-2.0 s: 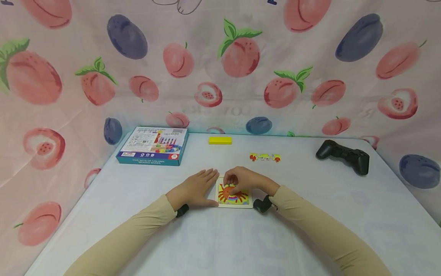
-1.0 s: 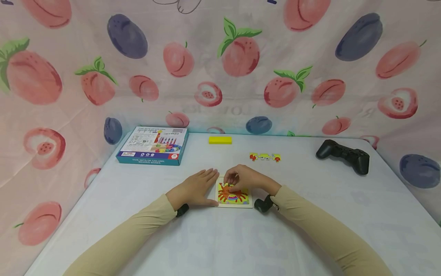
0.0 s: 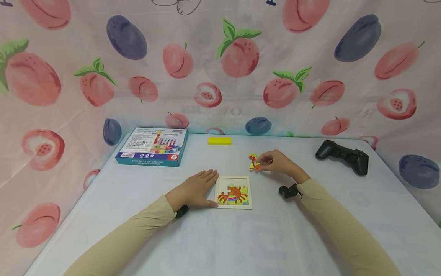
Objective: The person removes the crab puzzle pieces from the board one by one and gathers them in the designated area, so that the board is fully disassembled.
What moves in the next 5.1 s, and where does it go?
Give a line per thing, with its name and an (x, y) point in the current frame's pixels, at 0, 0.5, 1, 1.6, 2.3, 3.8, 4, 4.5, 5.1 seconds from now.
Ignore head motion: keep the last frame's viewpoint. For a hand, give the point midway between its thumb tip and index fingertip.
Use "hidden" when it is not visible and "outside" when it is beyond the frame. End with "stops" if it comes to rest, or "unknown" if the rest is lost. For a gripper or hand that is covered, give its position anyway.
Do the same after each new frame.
right hand: (259, 166) (259, 166) (257, 167) (257, 167) (259, 160) (234, 189) stops

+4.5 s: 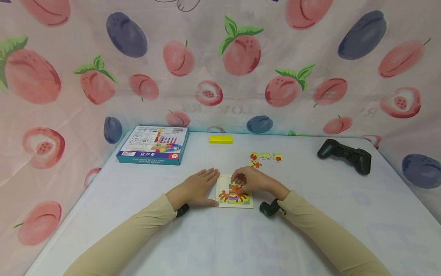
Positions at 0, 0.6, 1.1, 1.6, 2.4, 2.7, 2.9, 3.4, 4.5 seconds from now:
orange crab face puzzle piece: (234, 189) (235, 189) (234, 188) (234, 187) (245, 175) (264, 163) stops
right hand: (235, 188) (233, 189) (234, 188) (235, 185) (248, 172) (265, 161) (270, 159) (269, 161) (270, 166)

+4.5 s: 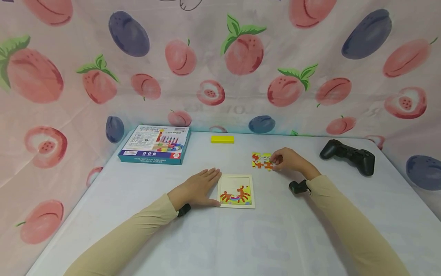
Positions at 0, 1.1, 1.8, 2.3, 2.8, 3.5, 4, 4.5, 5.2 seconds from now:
right hand: (273, 166) (254, 178) (246, 190) stops

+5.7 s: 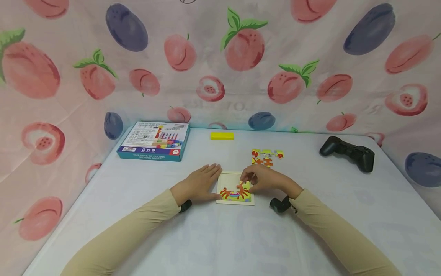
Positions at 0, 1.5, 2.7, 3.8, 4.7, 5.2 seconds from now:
yellow and orange crab arm puzzle piece: (245, 186) (281, 163) stops
right hand: (246, 187) (286, 165) (285, 164) (273, 166) (229, 194) (229, 194)

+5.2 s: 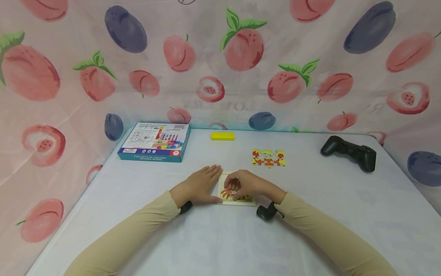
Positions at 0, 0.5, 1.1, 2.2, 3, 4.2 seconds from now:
striped crab legs puzzle piece: (226, 195) (227, 194) (226, 195) (226, 195) (228, 192) (258, 170)
right hand: (230, 194) (231, 192) (228, 192) (228, 194) (232, 192) (261, 172)

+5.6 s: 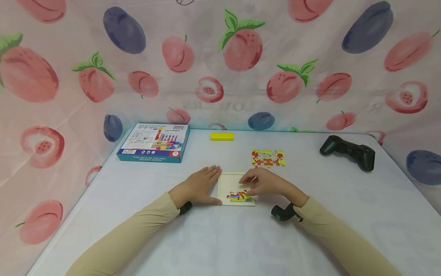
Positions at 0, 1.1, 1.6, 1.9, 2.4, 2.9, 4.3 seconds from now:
rainbow crab belly puzzle piece: (234, 197) (234, 197) (234, 196) (233, 197) (233, 196) (232, 195) (269, 173)
right hand: (244, 189) (236, 196) (237, 195) (236, 195) (237, 194) (237, 194) (274, 172)

